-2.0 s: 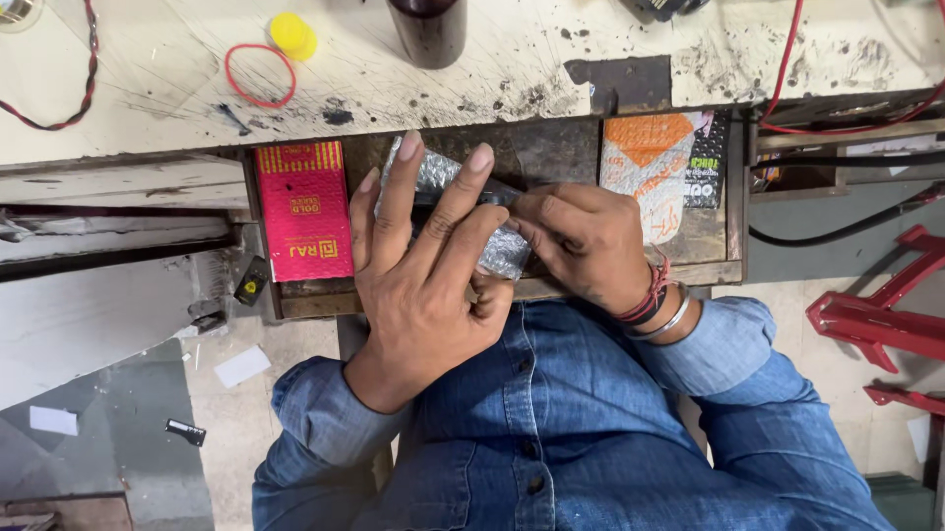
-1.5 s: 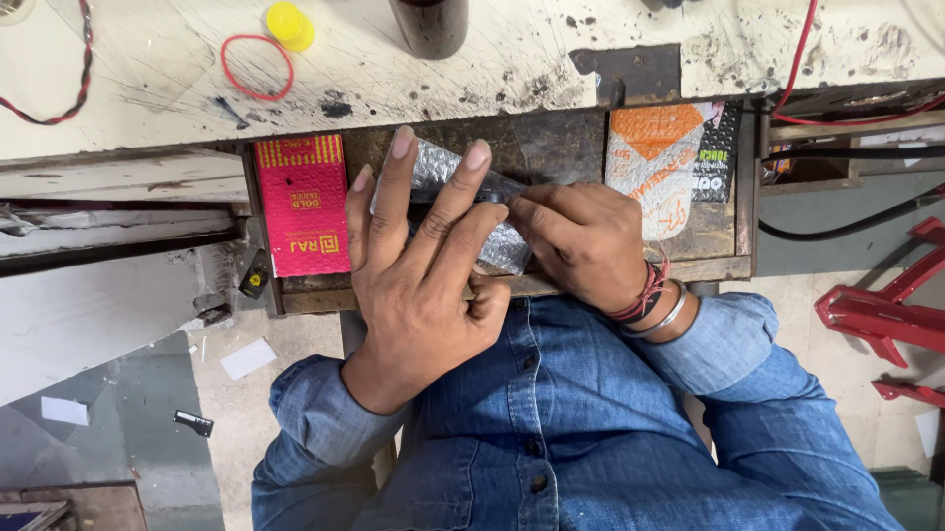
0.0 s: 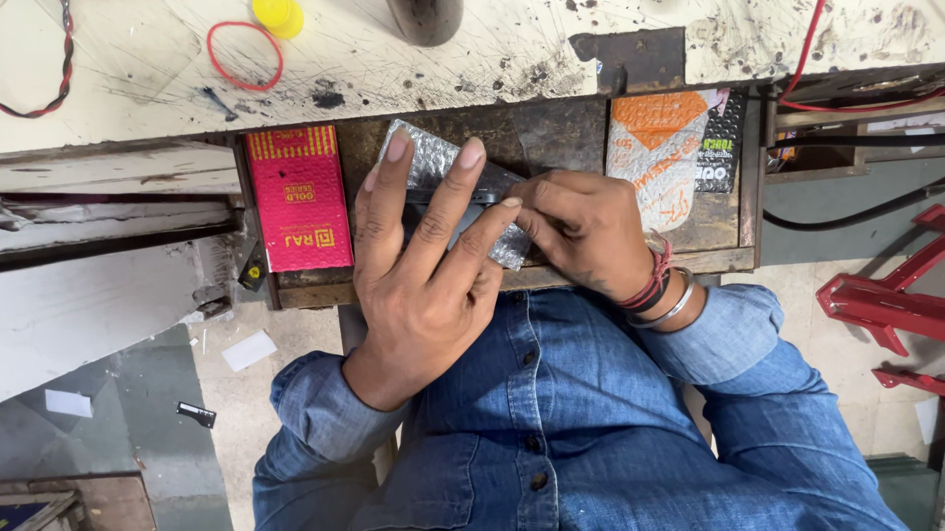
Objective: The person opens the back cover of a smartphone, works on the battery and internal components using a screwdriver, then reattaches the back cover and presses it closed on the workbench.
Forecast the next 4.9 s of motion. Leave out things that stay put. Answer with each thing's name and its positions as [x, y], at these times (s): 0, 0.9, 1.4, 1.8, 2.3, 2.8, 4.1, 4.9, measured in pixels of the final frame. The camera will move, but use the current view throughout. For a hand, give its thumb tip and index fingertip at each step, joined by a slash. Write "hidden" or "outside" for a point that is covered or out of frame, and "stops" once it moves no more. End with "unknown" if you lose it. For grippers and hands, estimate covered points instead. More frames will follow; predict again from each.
black smartphone body with white and yellow battery: [436, 195] [433, 200] [435, 201] [428, 199] [430, 196] [462, 209] [493, 191] [477, 209]
gray phone back cover: [461, 221] [459, 226] [461, 228] [457, 227] [425, 219] [469, 224] [522, 267] [518, 298]
white utility knife: hidden hidden hidden [568, 64] [622, 48] stops
left hand: [471, 238]/[508, 197] [468, 253]/[504, 209] [466, 254]/[506, 207] [463, 251]/[502, 210] [495, 244]/[492, 212] [484, 291]/[428, 179] [454, 206]/[516, 175] [423, 203]/[512, 186]
right hand: [515, 210]/[517, 197] [520, 226]/[506, 213] [503, 218]/[500, 194] [583, 64]/[565, 50] [522, 247]/[522, 215] [514, 224]/[505, 204] [549, 286]/[543, 271] [545, 322]/[545, 320]

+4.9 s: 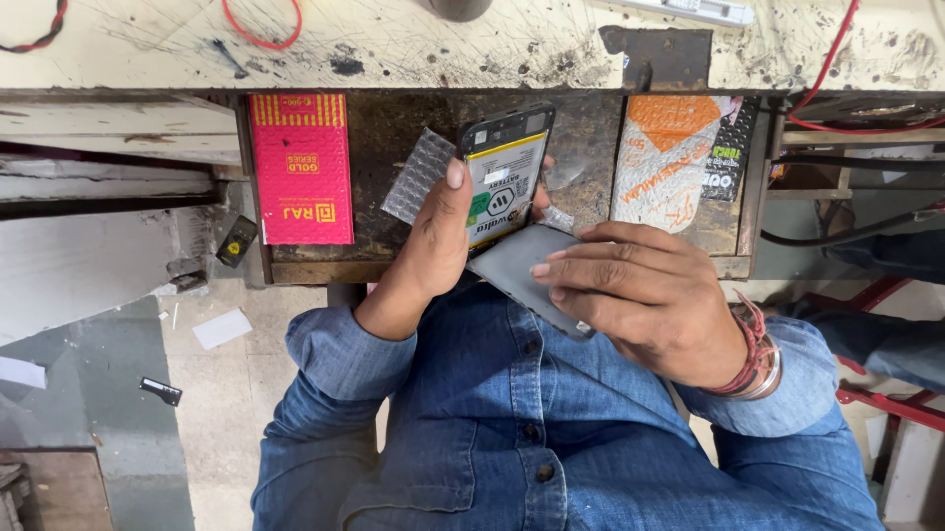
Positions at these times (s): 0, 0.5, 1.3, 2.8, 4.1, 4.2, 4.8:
black smartphone body with white and yellow battery: [502, 180] [498, 186] [488, 190] [452, 176] [358, 172] [351, 174] [293, 186]
gray phone back cover: [540, 276] [538, 285] [538, 296] [526, 305] [516, 315] [511, 311] [501, 298]
left hand: [449, 167]/[538, 161] [443, 170]/[535, 167] [423, 169]/[531, 164] [375, 141]/[499, 146] [259, 181]/[343, 104] [249, 178]/[346, 110] [189, 231]/[286, 123]
right hand: [566, 303]/[568, 300] [569, 316]/[564, 315] [562, 335]/[559, 324] [555, 348]/[558, 345] [555, 368]/[560, 369] [553, 367]/[558, 368] [535, 360]/[543, 363]

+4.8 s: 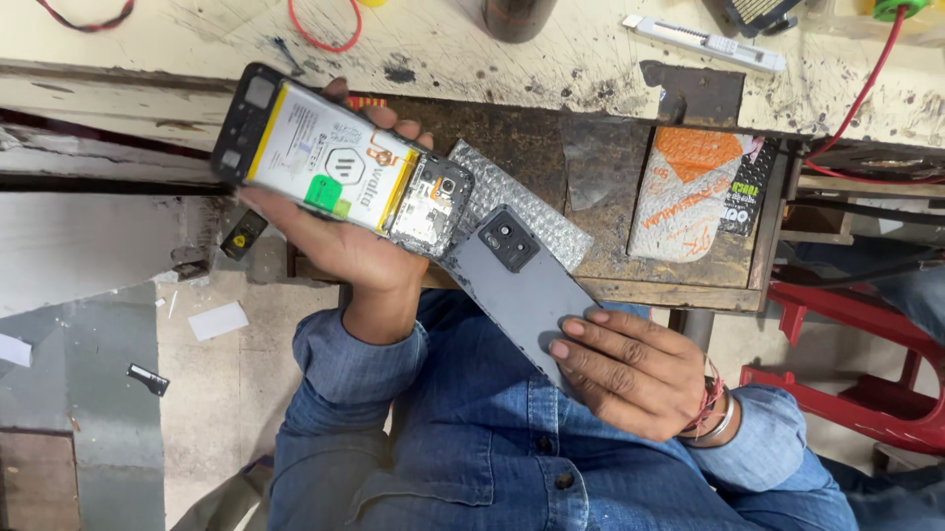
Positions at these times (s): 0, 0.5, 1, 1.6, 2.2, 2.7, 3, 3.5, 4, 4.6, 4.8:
black smartphone body with white and yellow battery: [343, 162] [211, 154] [194, 183] [278, 216] [510, 291] [605, 214] [589, 209] [537, 201] [524, 204] [532, 198] [540, 197]
gray phone back cover: [529, 296] [592, 298] [727, 223] outside outside stops
silvery bubble wrap pouch: [517, 204] [517, 204] [517, 204] [517, 204] [517, 204] [512, 229] [524, 210] [527, 198] [516, 194] [530, 190] [541, 190]
left hand: [235, 197]/[344, 98] [116, 211]/[203, 98] [86, 231]/[185, 126] [159, 229]/[268, 157] [504, 243]/[567, 236] [482, 248]/[492, 172] [501, 237]/[479, 133] [493, 233]/[475, 126] [495, 235]/[473, 128] [518, 226]/[490, 133] [530, 230]/[503, 137]
right hand: [566, 359]/[576, 362] [637, 341]/[660, 361] [803, 286]/[823, 283] outside [559, 273]/[547, 230] [675, 217]/[680, 190] [655, 214]/[662, 178] [589, 210]/[603, 161] [567, 245]/[578, 153] [579, 238]/[594, 159] [586, 241]/[599, 148]

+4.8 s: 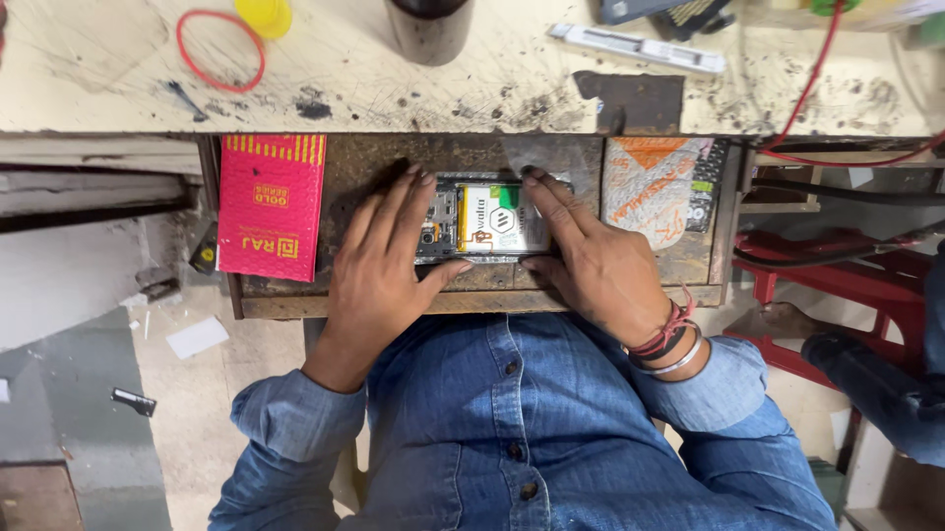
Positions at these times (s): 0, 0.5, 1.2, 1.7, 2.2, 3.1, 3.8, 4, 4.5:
black smartphone body with white and yellow battery: [484, 218] [479, 213] [479, 213] [479, 213] [479, 213] [461, 203] [458, 194] [464, 200] [484, 250]
silvery bubble wrap pouch: [478, 221] [477, 244] stops
small precision screwdriver: hidden hidden hidden hidden hidden hidden [844, 177] [690, 251] [679, 284]
left hand: [469, 267]/[427, 176] [310, 347]/[273, 330] [337, 338]/[291, 323] [321, 338]/[299, 327] [351, 354]/[304, 334] [405, 234]/[385, 164] [433, 248]/[410, 146] [439, 259]/[417, 162] [445, 315]/[428, 230]
right hand: [530, 270]/[531, 178] [694, 314]/[714, 296] [624, 313]/[688, 279] [685, 303]/[723, 262] [653, 327]/[700, 289] outside/[708, 8] [802, 153]/[850, 125] [673, 251]/[691, 236] [692, 302]/[679, 278]

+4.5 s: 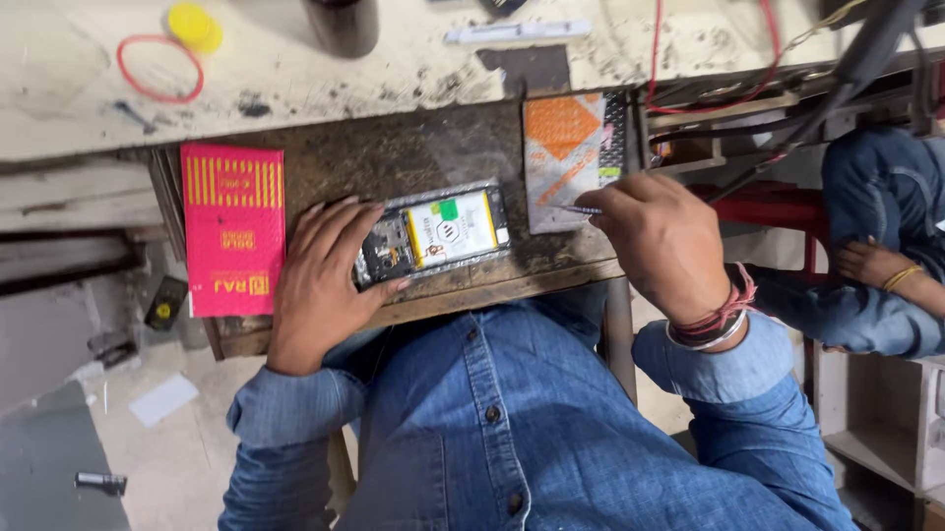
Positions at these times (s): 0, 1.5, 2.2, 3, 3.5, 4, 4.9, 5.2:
small precision screwdriver: [588, 211] [513, 192] [523, 192] [523, 189] [529, 182] [547, 188] [559, 212] [549, 216]
left hand: [404, 283]/[375, 206] [412, 289]/[400, 230] [435, 278]/[434, 249] [438, 280]/[433, 235] [453, 257]/[451, 227] [482, 200]/[477, 193] [478, 200]/[479, 192] [445, 226]/[438, 189]
right hand: [600, 224]/[586, 207] [532, 205]/[525, 191] [538, 209]/[527, 197] [536, 205]/[520, 192] [541, 197]/[531, 185] [565, 204]/[527, 189] [572, 221]/[556, 207] [565, 227]/[550, 208]

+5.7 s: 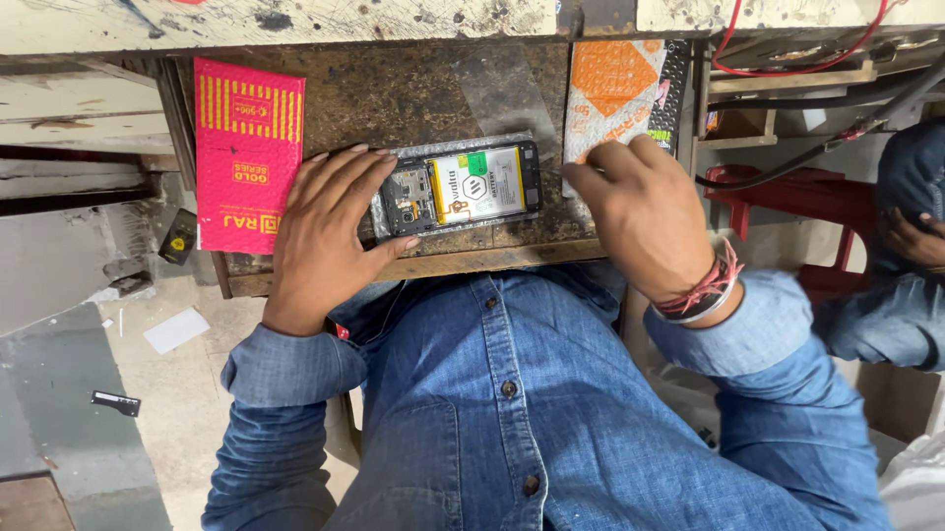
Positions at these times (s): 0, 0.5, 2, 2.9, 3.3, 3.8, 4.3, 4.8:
small precision screwdriver: [588, 170] hidden [569, 163] [579, 191] [572, 191] [560, 186] hidden hidden
left hand: [414, 244]/[387, 160] [415, 247]/[387, 158] [501, 214]/[500, 175] [454, 221]/[442, 160] [404, 247]/[383, 160] stops
right hand: [590, 199]/[568, 178] [573, 185]/[572, 171] [584, 181]/[571, 161] [605, 207]/[581, 187] [600, 203]/[580, 185] [576, 218]/[570, 206] [570, 212]/[568, 205] [572, 211]/[566, 199]

